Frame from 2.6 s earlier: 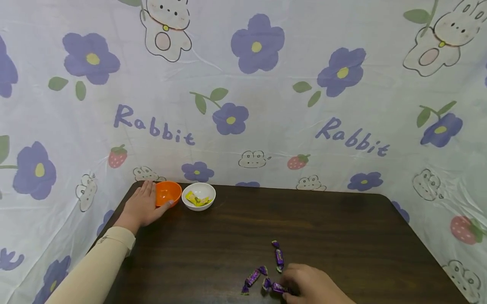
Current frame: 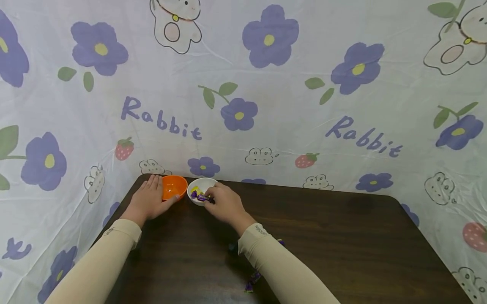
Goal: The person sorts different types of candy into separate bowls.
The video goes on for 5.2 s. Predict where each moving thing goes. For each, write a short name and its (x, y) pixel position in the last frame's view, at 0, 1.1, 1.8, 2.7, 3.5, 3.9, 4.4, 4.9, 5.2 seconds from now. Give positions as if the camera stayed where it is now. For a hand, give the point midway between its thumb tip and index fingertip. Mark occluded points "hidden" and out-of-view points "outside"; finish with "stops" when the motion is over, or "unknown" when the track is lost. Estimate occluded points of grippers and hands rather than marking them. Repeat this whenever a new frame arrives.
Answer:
purple wrapped candy: (202, 198) (172, 195) stops
purple wrapped candy: (281, 243) (281, 243) (281, 243) (281, 243) (281, 243) (288, 258) (288, 258) (283, 257) (279, 256)
right hand: (213, 195) (192, 182) (222, 195) (272, 224) (285, 249) (284, 253) (284, 253) (283, 250) (281, 248)

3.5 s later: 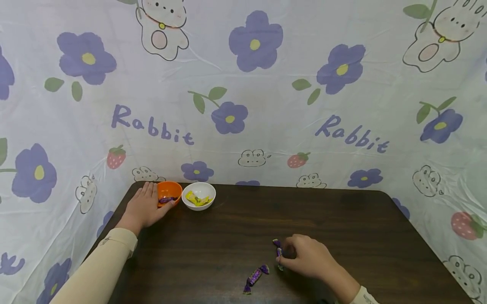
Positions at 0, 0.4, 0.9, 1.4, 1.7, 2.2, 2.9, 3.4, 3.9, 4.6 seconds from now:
purple wrapped candy: (279, 254) (279, 253) (279, 253) (275, 253) (271, 252) (250, 242) (221, 225) (196, 198) (179, 185) hidden
right hand: (280, 248) (280, 252) (280, 252) (279, 249) (277, 248) (259, 237) (232, 220) (208, 198) (193, 186) (181, 187)

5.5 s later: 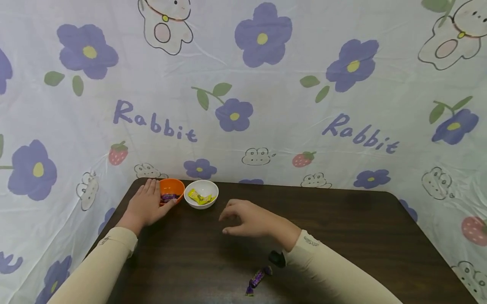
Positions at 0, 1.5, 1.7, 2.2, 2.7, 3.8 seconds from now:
purple wrapped candy: (258, 279) (258, 280) (256, 282) (238, 266) (212, 232) (169, 197)
right hand: (228, 220) (263, 265) (262, 266) (249, 253) (225, 224) (187, 186)

